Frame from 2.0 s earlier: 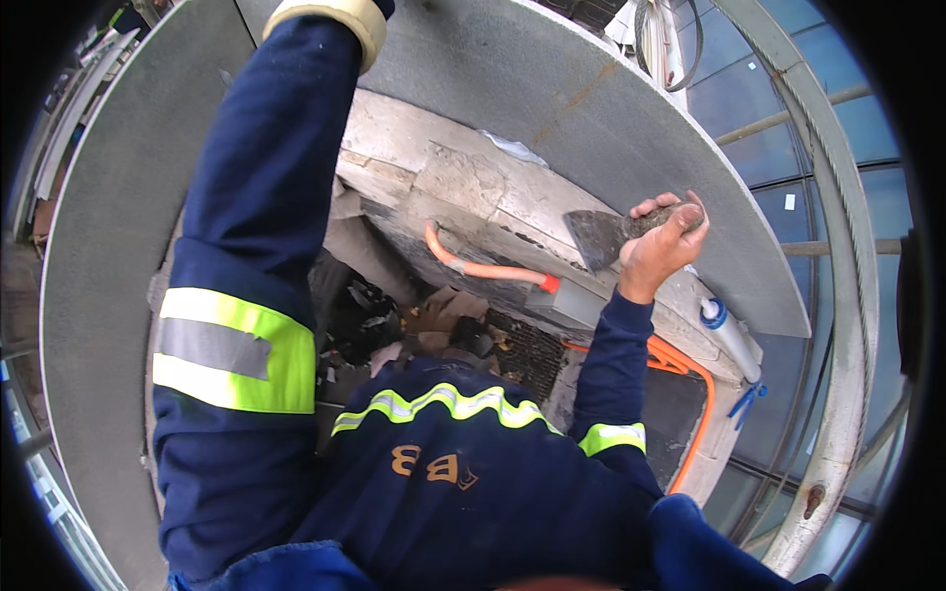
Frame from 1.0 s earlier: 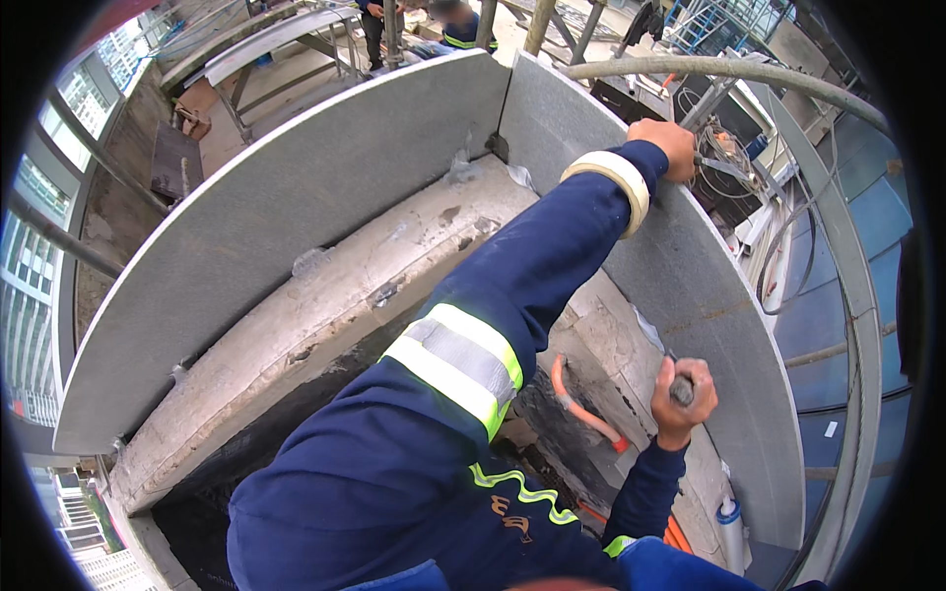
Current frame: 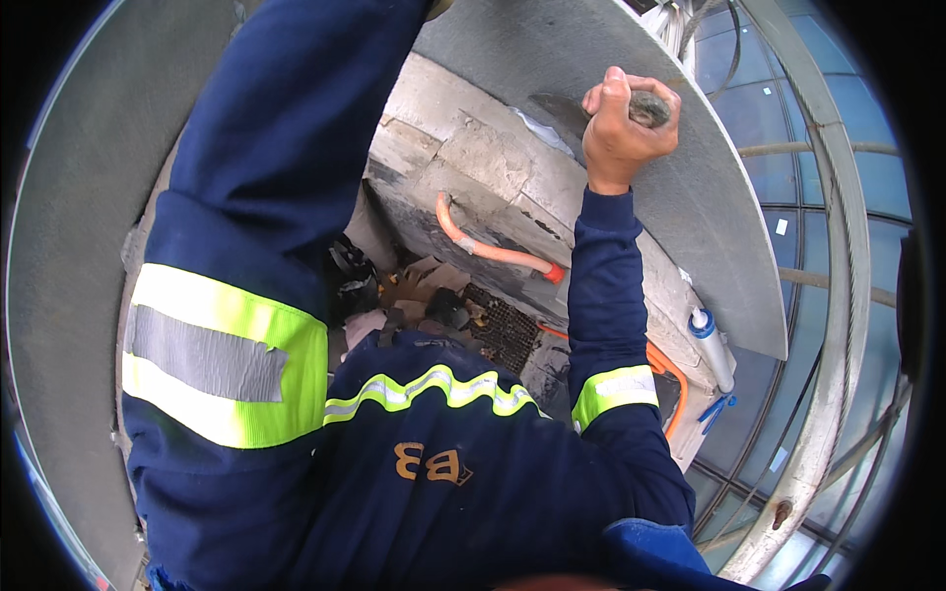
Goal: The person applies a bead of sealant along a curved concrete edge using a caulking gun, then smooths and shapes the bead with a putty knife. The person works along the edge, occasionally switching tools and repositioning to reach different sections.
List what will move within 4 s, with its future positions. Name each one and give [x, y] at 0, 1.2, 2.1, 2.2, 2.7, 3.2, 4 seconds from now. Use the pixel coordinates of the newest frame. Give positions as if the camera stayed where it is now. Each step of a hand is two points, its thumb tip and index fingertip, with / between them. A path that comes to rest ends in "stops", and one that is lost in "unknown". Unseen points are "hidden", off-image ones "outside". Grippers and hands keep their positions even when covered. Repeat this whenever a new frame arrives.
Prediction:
wide putty knife with dark blade: [599, 112] [577, 104] [564, 90] [570, 91] [644, 169] [625, 164] [659, 273]
right hand: [613, 76]/[632, 83] [580, 70]/[602, 78] [563, 58]/[585, 62] [551, 62]/[576, 67] [628, 139]/[647, 146] [627, 138]/[639, 148] [660, 247]/[669, 261]

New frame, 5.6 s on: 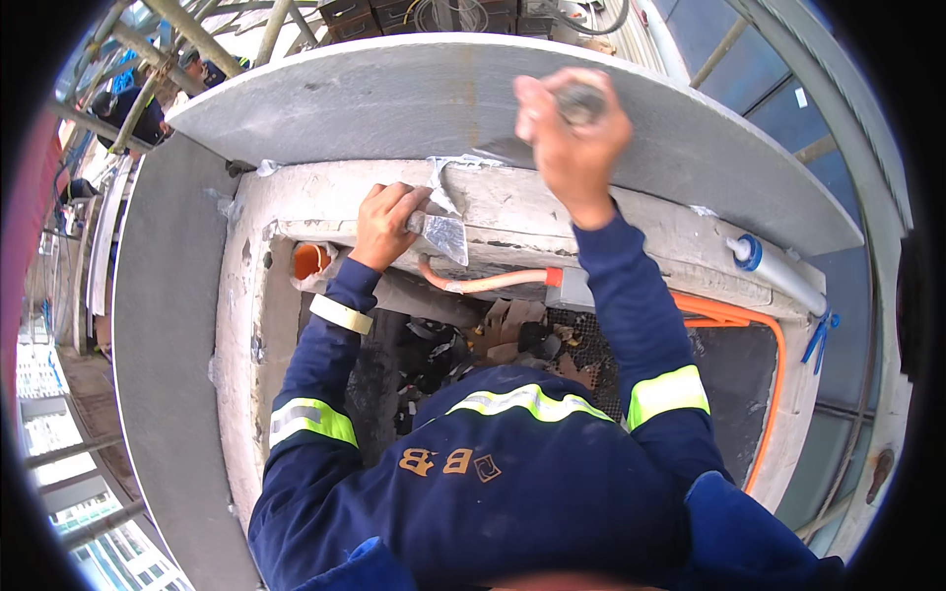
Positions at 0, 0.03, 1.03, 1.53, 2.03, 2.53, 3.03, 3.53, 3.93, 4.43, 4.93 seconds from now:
wide putty knife with dark blade: [535, 133] [510, 126] [441, 126] [465, 133] [599, 244] [572, 248] [615, 267] [635, 299] [631, 294] [603, 284] [570, 329]
small putty knife with shiny blade: [429, 230] [430, 229] [452, 224] [443, 229] [349, 342] [288, 262] [276, 292] [340, 289] [462, 358] [508, 381] [479, 377]
orange pipe in grey wrapping: [381, 288] [381, 288] [381, 288] [381, 288] [381, 288] [381, 288] [381, 288] [373, 286] [437, 300] [469, 318] [451, 315]
left hand: [419, 209]/[427, 192] [420, 210]/[429, 192] [424, 216]/[440, 189] [420, 214]/[433, 192] [351, 322]/[342, 319] [294, 269]/[282, 268] [292, 285]/[285, 282] [339, 303]/[331, 277] [451, 340]/[442, 312] [492, 367]/[498, 339] [457, 370]/[471, 336]
right hand: [526, 104]/[550, 102] [487, 86]/[514, 84] [410, 97]/[434, 94] [433, 110]/[458, 109] [625, 205]/[638, 210] [580, 215]/[600, 219] [653, 246]/[664, 247] [630, 269]/[643, 277] [649, 274]/[667, 271] [605, 245]/[620, 245] [564, 296]/[583, 304]

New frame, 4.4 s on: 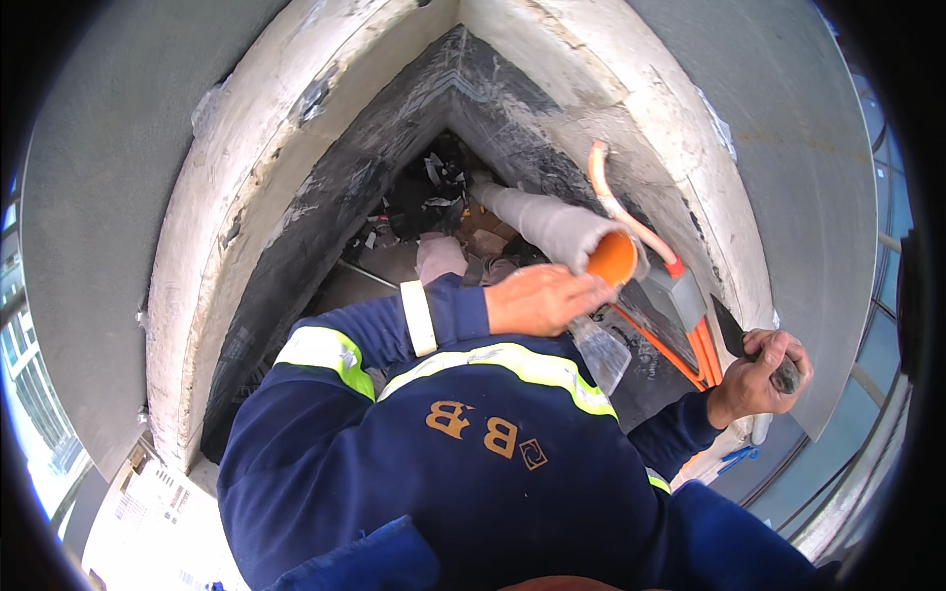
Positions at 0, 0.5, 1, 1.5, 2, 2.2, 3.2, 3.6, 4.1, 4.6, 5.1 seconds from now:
wide putty knife with dark blade: [754, 353] [724, 372] [731, 391] [723, 404] [723, 409] [725, 410] [634, 246] [634, 245] [630, 231] [782, 338] [795, 119]
small putty knife with shiny blade: [588, 337] [567, 315] [541, 269] [634, 178] [600, 140] [594, 141] [567, 135] [577, 165] [590, 148] outside outside
orange pipe in grey wrapping: [559, 230] [545, 214] [579, 224] [572, 228] [572, 228] [572, 228] [551, 234] [545, 257] [550, 249] [545, 212] [545, 212]
left hand: [576, 309]/[610, 293] [537, 285]/[595, 273] [539, 244]/[584, 230] [619, 183]/[653, 160] [604, 151]/[603, 125] [605, 151]/[592, 114] [584, 160]/[563, 149] [584, 179]/[572, 167] [595, 169]/[585, 160] outside outside
right hand: [782, 337]/[785, 345] [743, 347]/[749, 366] [727, 348]/[741, 371] [722, 368]/[739, 389] [722, 378]/[737, 397] [724, 379]/[739, 399] [594, 202]/[622, 183] [593, 208]/[608, 198] [597, 193]/[615, 180] [806, 317]/[835, 321] unknown

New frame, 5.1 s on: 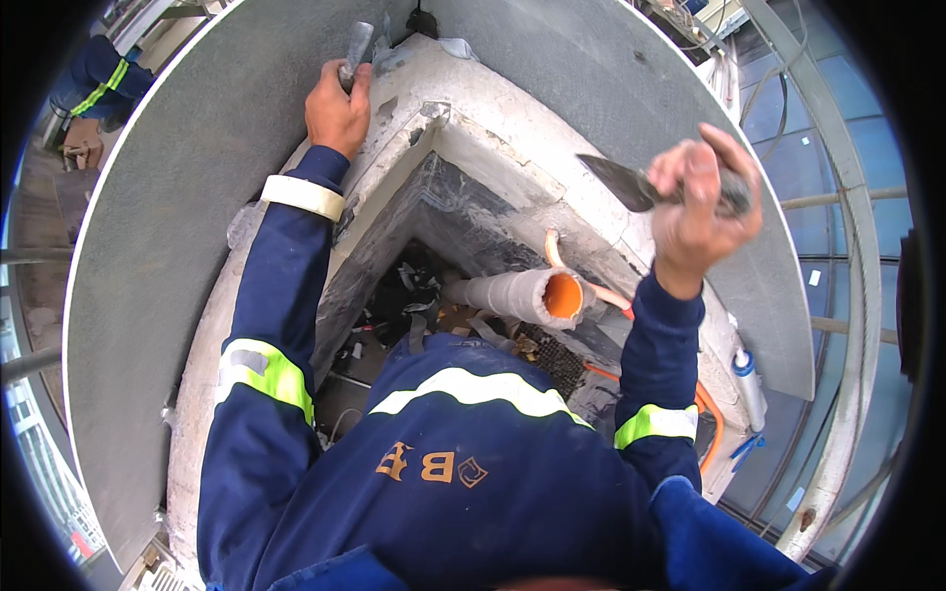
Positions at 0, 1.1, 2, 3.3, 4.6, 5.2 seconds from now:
wide putty knife with dark blade: [661, 188] [413, 82] [463, 100] [434, 89] [432, 82] [417, 75]
small putty knife with shiny blade: [353, 59] [320, 75] [344, 70] [380, 74] [376, 81] [335, 97]
left hand: [369, 62]/[352, 64] [342, 63]/[336, 67] [360, 68]/[347, 68] [388, 81]/[364, 66] [377, 85]/[359, 69] [357, 79]/[339, 76]
right hand: [700, 150]/[705, 128] [378, 121]/[377, 102] [418, 121]/[430, 111] [407, 113]/[412, 99] [398, 104]/[395, 87] [374, 114]/[371, 94]

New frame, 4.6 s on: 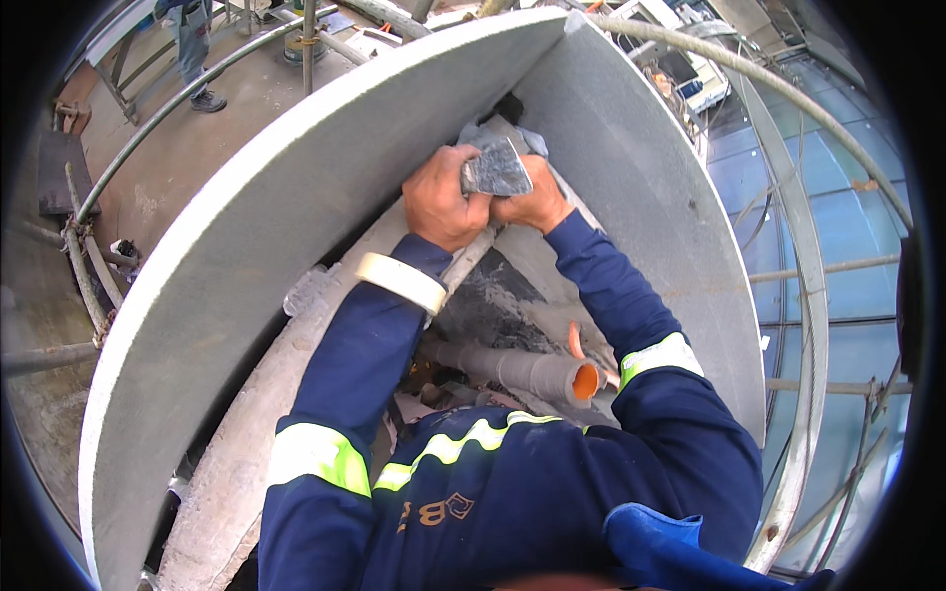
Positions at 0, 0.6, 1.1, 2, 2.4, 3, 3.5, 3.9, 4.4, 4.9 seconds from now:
wide putty knife with dark blade: [520, 180] [494, 161] [555, 210] [534, 194] [626, 187] [560, 123] [605, 155] [567, 155] [563, 136] [562, 141]
small putty knife with shiny blade: [488, 173] [442, 174] [463, 172] [433, 170] [465, 162] [494, 153] [499, 150] stops
left hand: [485, 176]/[475, 154] [470, 164]/[445, 150] [479, 175]/[458, 154] [467, 164]/[441, 155] [487, 169]/[465, 154] [495, 173]/[479, 146] [501, 169]/[481, 143] stops
right hand: [479, 191]/[483, 174] [445, 189]/[447, 168] [519, 215]/[529, 211] [485, 213]/[497, 203] [612, 173]/[614, 176] [595, 103]/[563, 97] [640, 139]/[611, 131] [580, 139]/[567, 136] [569, 113]/[557, 111] [566, 120]/[558, 119]

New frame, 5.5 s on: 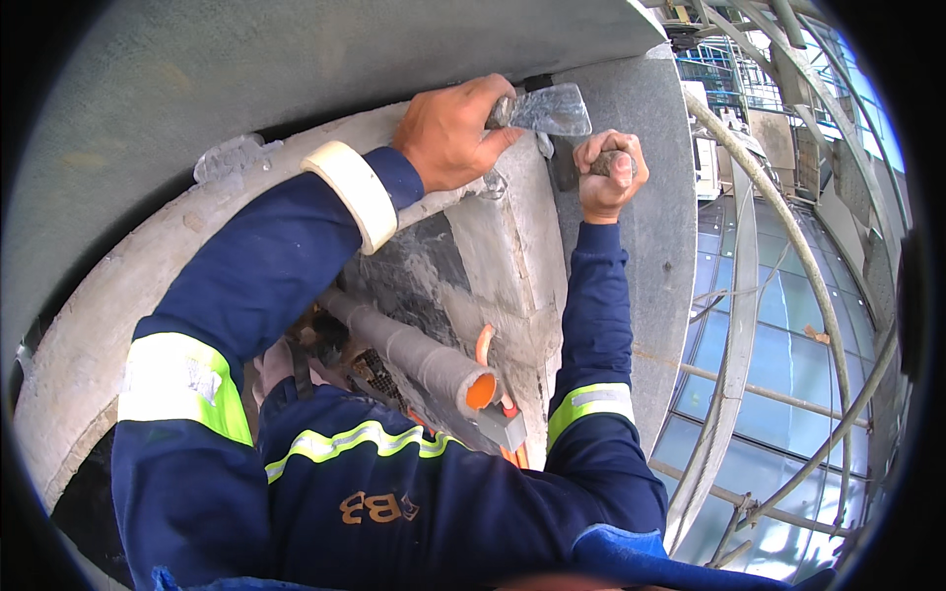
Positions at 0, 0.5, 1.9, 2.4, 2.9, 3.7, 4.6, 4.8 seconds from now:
wide putty knife with dark blade: [585, 163] [594, 163] [582, 483] [582, 484] [572, 484] [561, 479] [583, 492] [581, 471]
small putty knife with shiny blade: [532, 111] [527, 112] [535, 117] [535, 116] [535, 102] [492, 363] [482, 269] [449, 259]
left hand: [516, 131]/[509, 94] [509, 130]/[505, 95] [534, 131]/[520, 104] [520, 127]/[512, 100] [512, 114]/[499, 90] [487, 369]/[489, 360] [505, 284]/[487, 267] [472, 281]/[456, 271]
right hand: [626, 157]/[601, 147] [645, 149]/[611, 145] [568, 488]/[573, 477] [569, 488]/[574, 477] [559, 488]/[565, 477] [551, 485]/[556, 469] [596, 553]/[606, 515] [600, 535]/[609, 498]

